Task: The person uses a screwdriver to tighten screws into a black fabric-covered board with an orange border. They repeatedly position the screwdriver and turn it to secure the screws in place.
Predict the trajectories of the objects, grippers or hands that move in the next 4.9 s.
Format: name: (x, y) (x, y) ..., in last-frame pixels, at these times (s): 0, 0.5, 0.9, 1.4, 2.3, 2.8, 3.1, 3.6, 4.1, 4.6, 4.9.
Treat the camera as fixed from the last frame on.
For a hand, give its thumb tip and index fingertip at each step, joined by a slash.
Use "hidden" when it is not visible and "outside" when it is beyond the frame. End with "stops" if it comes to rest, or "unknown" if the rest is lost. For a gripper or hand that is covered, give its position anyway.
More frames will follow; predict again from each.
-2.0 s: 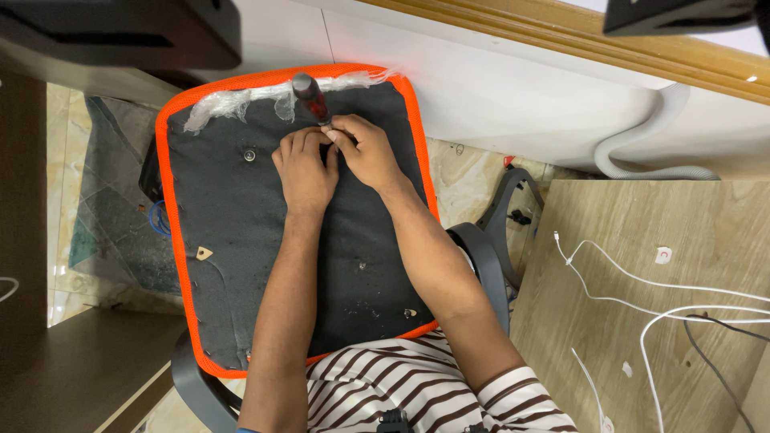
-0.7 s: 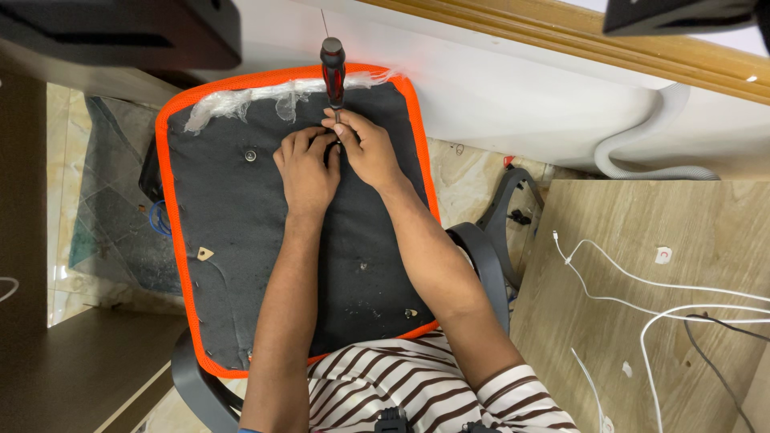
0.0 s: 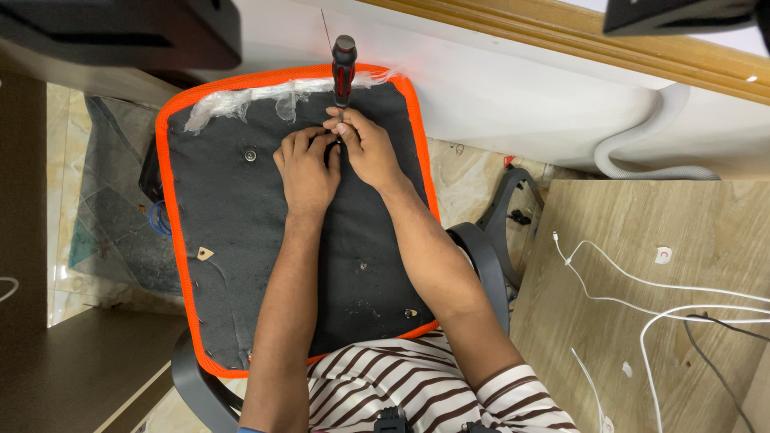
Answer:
red and black screwdriver: (343, 82) (338, 89) (323, 93) (324, 89) (331, 98) (339, 90) (341, 91) (338, 104) (334, 106) (324, 96) (318, 103)

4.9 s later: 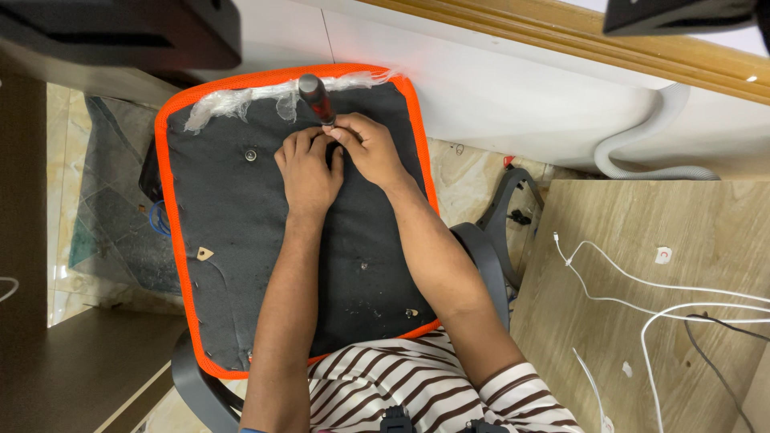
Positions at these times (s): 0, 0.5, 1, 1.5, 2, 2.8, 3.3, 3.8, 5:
red and black screwdriver: (318, 103) (333, 90) (340, 101) (344, 84) (356, 93) (315, 92) (308, 109) (301, 124) (310, 131)
left hand: (339, 151)/(329, 135) (339, 151)/(329, 135) (338, 150)/(329, 135) (338, 150)/(331, 133) (339, 149)/(333, 130) (310, 138)/(310, 122) (295, 157)/(277, 108) (317, 156)/(309, 118) (326, 156)/(324, 133)
right hand: (334, 132)/(328, 123) (336, 130)/(329, 116) (333, 131)/(332, 122) (339, 127)/(334, 112) (336, 124)/(341, 119) (323, 144)/(320, 127) (322, 147)/(321, 135) (334, 144)/(329, 127) (331, 142)/(332, 120)

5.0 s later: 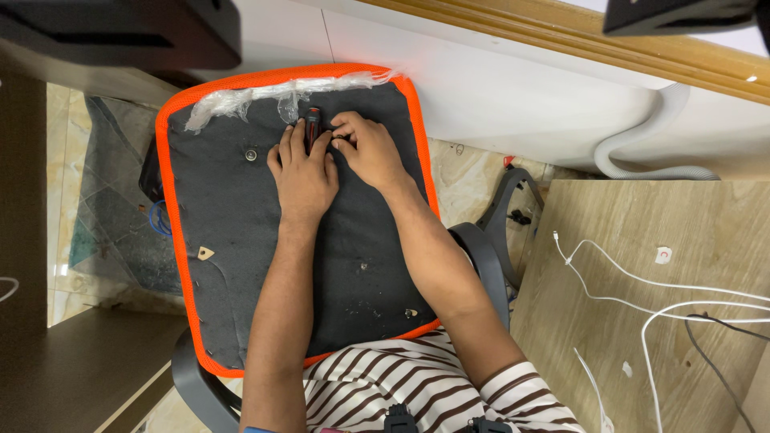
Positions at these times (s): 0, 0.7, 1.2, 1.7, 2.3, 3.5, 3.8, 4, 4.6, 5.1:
right hand: (332, 141)/(333, 119) (334, 139)/(332, 119) (335, 145)/(337, 126) (332, 134)/(332, 121) (335, 140)/(334, 122) (340, 141)/(333, 125) (343, 130)/(339, 118) (338, 138)/(330, 126) stops

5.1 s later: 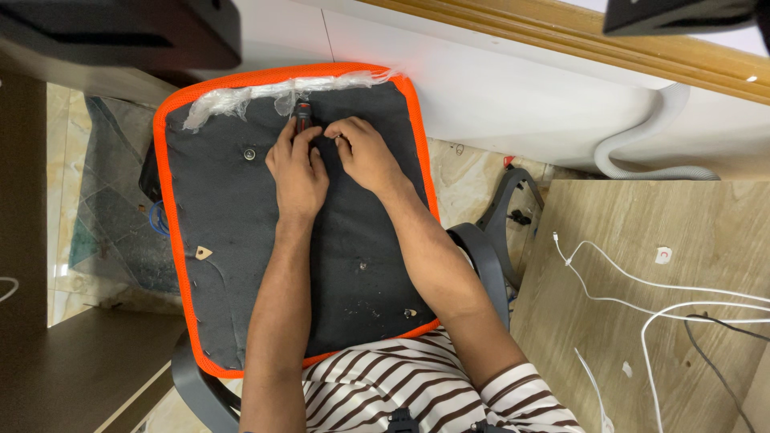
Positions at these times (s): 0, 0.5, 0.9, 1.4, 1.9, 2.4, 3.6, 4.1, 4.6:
red and black screwdriver: (303, 124) (333, 134) (345, 132) (348, 129) (357, 122) (359, 119) (358, 88) (357, 108) (343, 94)
left hand: (314, 156)/(316, 131) (310, 147)/(308, 122) (334, 153)/(330, 139) (332, 150)/(330, 143) (350, 157)/(348, 147) (343, 142)/(338, 140) (342, 140)/(336, 139) stops
right hand: (338, 139)/(328, 132) (323, 147)/(320, 142) (330, 136)/(335, 138) (329, 128)/(343, 136) (342, 121)/(354, 129) (342, 122)/(352, 121) (345, 127)/(341, 114) (341, 128)/(340, 119) (336, 126)/(334, 116)

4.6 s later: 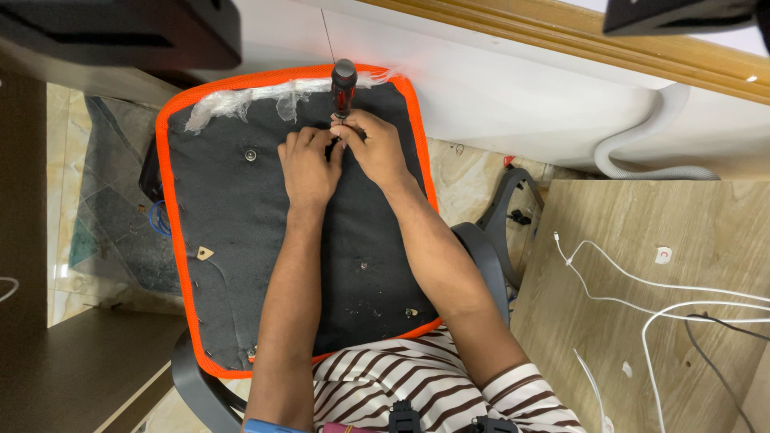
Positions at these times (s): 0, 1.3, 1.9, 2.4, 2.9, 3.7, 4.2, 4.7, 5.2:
red and black screwdriver: (343, 95) (339, 103) (341, 103) (344, 94) (345, 98) (344, 100) (333, 103) (350, 99) (358, 101)

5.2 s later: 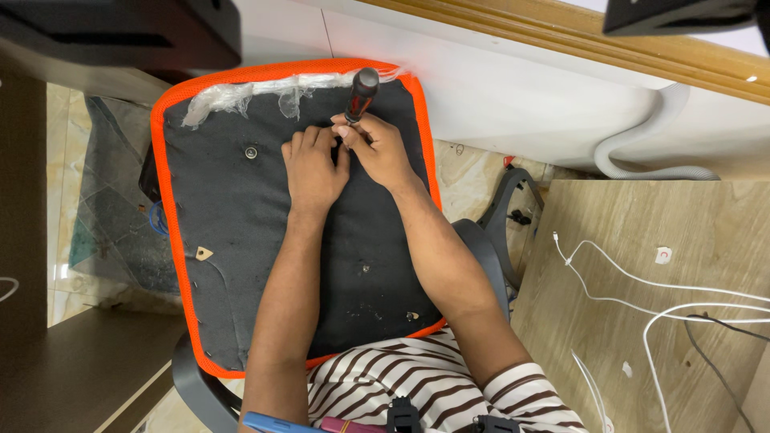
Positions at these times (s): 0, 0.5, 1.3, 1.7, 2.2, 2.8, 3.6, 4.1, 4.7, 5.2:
red and black screwdriver: (359, 100) (372, 109) (366, 102) (365, 92) (344, 101) (357, 90) (353, 98) (355, 97) (345, 101) (350, 93)

